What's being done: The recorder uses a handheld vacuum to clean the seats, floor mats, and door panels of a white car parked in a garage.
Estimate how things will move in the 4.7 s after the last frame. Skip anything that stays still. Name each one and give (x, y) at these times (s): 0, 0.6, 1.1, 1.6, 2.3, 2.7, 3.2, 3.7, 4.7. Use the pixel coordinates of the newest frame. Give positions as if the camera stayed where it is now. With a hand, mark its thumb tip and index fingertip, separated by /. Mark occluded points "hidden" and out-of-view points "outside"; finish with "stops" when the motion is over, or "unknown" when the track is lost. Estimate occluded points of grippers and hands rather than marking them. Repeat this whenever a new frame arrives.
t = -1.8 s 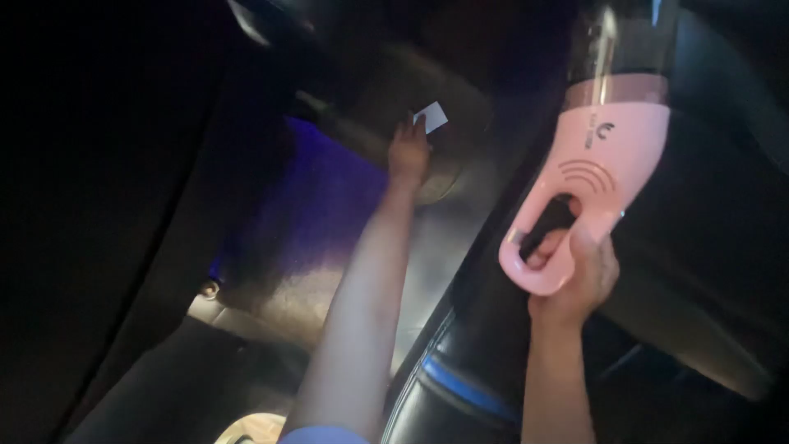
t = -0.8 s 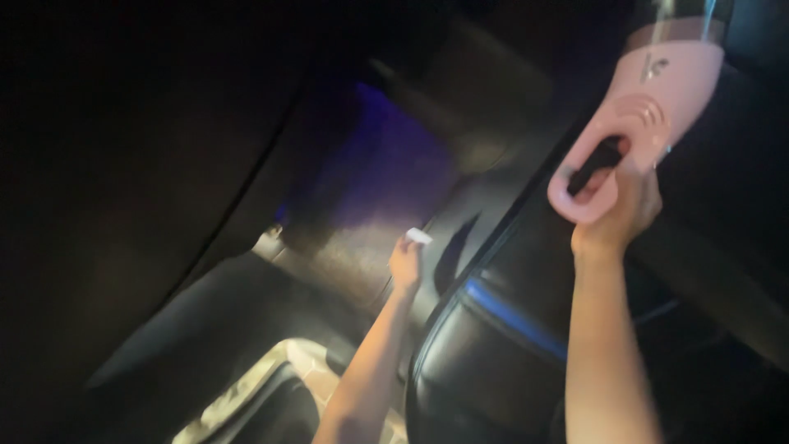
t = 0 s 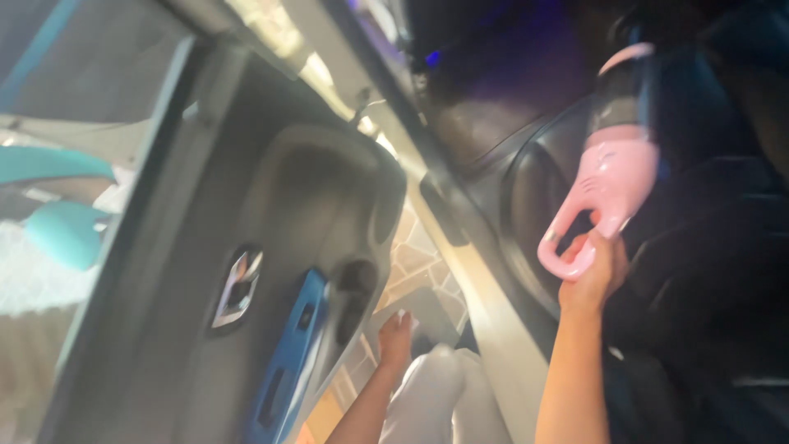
pink handheld vacuum: (616, 170) (496, 388) outside outside outside outside outside outside outside
black round brush nozzle: (627, 30) (451, 306) (374, 433) outside outside outside outside outside outside
left hand: (408, 313)/(408, 317) outside outside outside outside outside outside outside outside
right hand: (597, 233)/(595, 216) (500, 439)/(501, 434) outside outside outside outside outside outside outside

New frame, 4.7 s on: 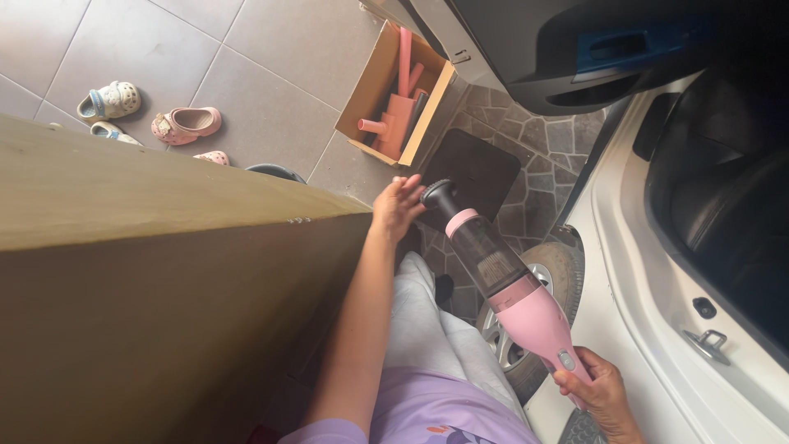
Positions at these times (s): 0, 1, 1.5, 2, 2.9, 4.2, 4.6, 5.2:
pink handheld vacuum: (524, 308) (525, 325) (498, 337) (483, 310) (516, 267) hidden (502, 243) (582, 339)
black round brush nozzle: (440, 196) (444, 232) (434, 242) (453, 184) (401, 121) hidden hidden (463, 118)
black crevice nozzle: (418, 109) (418, 109) (418, 109) (418, 109) hidden hidden (426, 106) (547, 170)
left hand: (395, 177)/(405, 178) (388, 290)/(369, 269) (425, 249)/(436, 258) (460, 199)/(479, 206) (413, 124)/(412, 135) (411, 105)/(406, 96) (427, 113)/(421, 104) (593, 176)/(596, 175)
right hand: (558, 374)/(557, 356) (558, 390)/(557, 384) (516, 407)/(517, 398) (488, 375)/(487, 352) (522, 311)/(536, 299) unknown

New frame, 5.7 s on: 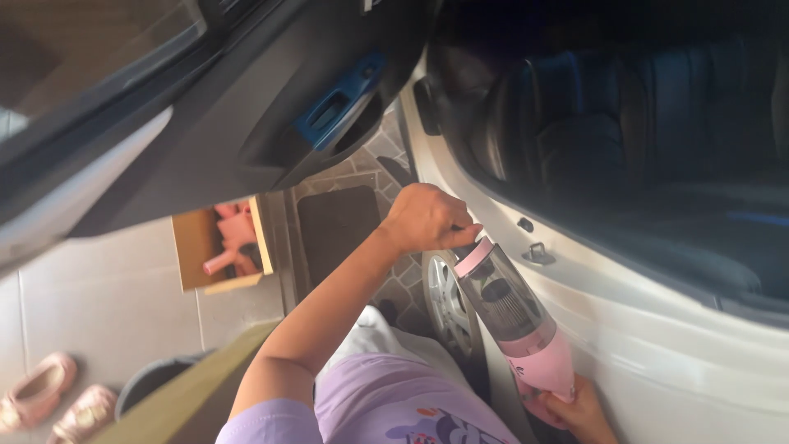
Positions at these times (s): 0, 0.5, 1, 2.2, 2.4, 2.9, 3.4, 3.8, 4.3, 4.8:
pink handheld vacuum: (536, 354) (516, 379) (514, 330) (498, 267) (539, 214) (575, 144) (604, 104) (612, 161) (507, 154) (422, 129)
black crevice nozzle: (422, 201) (491, 182) (511, 148) (496, 117) hidden hidden hidden hidden (452, 68) hidden
left hand: (476, 229)/(458, 232) (534, 220)/(512, 222) (494, 127)/(516, 158) (470, 134)/(483, 148) (471, 159)/(480, 171) (491, 168)/(495, 173) (479, 138)/(483, 141) (510, 178)/(513, 179) (453, 206)/(451, 207) (394, 183)/(396, 180)
right hand: (548, 399)/(549, 394) (517, 423)/(520, 414) (495, 388)/(498, 384) (501, 307)/(510, 307) (542, 261)/(522, 270) (584, 167)/(566, 183) (627, 117)/(609, 139) (633, 168)/(623, 195) (540, 170)/(529, 183) (437, 138)/(430, 168)

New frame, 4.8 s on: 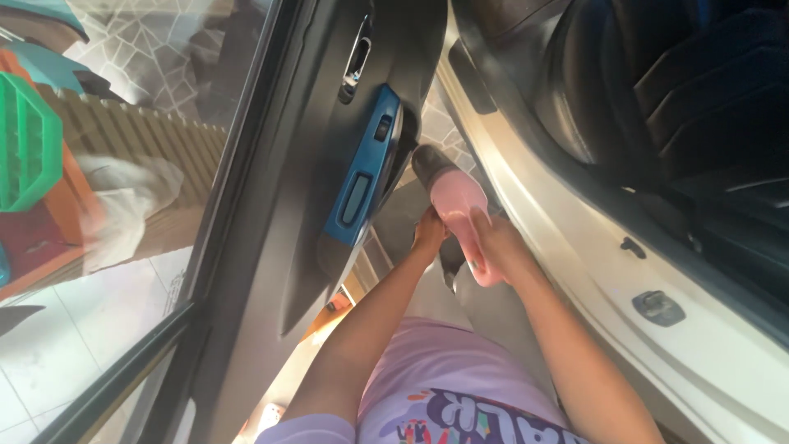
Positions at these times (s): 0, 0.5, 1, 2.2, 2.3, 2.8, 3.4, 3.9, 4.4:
pink handheld vacuum: (456, 197) (445, 181) (449, 192) (460, 242) (477, 254) (562, 290) (444, 210) (493, 180) (677, 183)
black crevice nozzle: hidden hidden hidden (401, 182) (406, 183) (392, 209) (320, 269) (339, 229) (576, 74)
left hand: (447, 218)/(448, 212) (438, 208)/(445, 205) (442, 221)/(450, 215) (417, 222)/(424, 220) (418, 220)/(425, 217) (415, 240)/(443, 216) (365, 240)/(383, 223) (393, 215)/(412, 203) (395, 155)/(380, 122)
right hand: (477, 209)/(478, 240) (460, 189)/(457, 219) (469, 203)/(471, 228) (491, 260)/(480, 267) (518, 282)/(509, 282) (641, 353)/(637, 334) (533, 227)/(550, 177) (584, 193)/(595, 145) (744, 263)/(742, 271)

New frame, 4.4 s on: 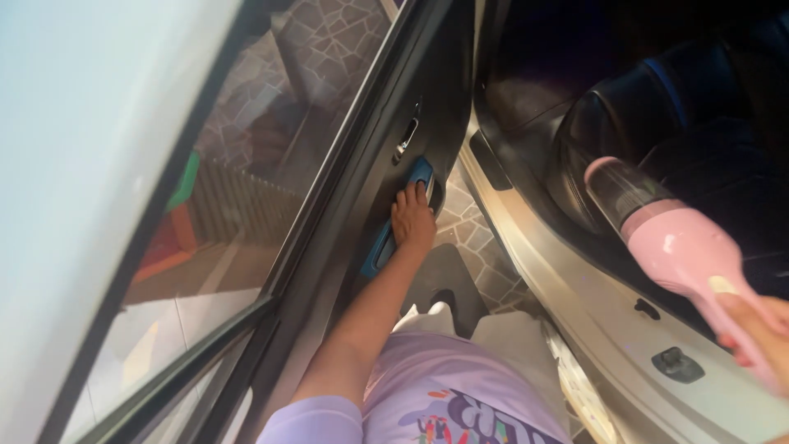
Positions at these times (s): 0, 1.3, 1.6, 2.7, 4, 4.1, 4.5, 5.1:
pink handheld vacuum: (676, 244) (695, 236) (699, 230) outside (788, 91) outside outside outside
black crevice nozzle: (579, 154) (685, 146) (698, 143) hidden hidden hidden outside outside
left hand: (430, 210)/(419, 182) (429, 205)/(418, 184) (431, 204)/(420, 184) (603, 104)/(619, 68) (672, 109)/(685, 81) (689, 96)/(708, 65) outside outside
right hand: (747, 315)/(749, 325) (706, 266)/(680, 272) (706, 259)/(680, 270) outside (760, 116)/(742, 128) outside outside outside

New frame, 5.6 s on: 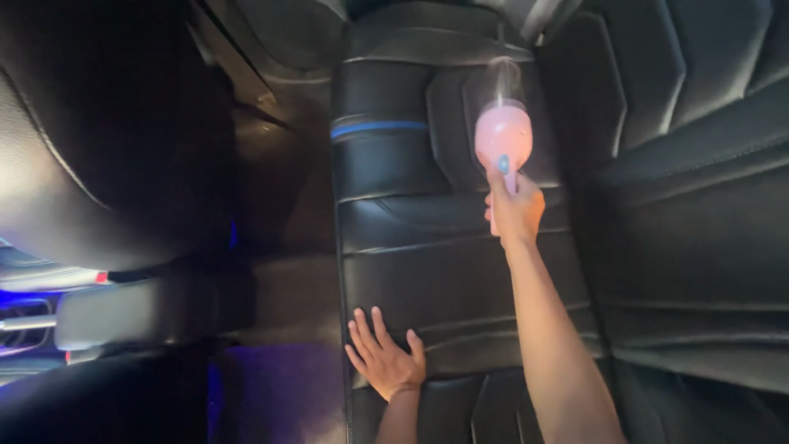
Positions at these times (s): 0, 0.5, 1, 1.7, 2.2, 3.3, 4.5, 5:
pink handheld vacuum: (504, 133) (471, 85) (496, 161) (476, 273) (492, 353) outside outside outside
black crevice nozzle: (502, 39) (447, 2) (443, 72) (397, 161) (411, 229) (585, 345) (512, 392) (530, 385)
left hand: (410, 330)/(373, 307) (411, 331)/(373, 308) (411, 334)/(372, 311) (411, 331)/(372, 308) (411, 332)/(372, 311) outside outside outside
right hand: (493, 163)/(490, 186) (468, 113)/(473, 142) (509, 189)/(505, 211) (499, 324)/(500, 338) (517, 416)/(520, 433) outside outside outside

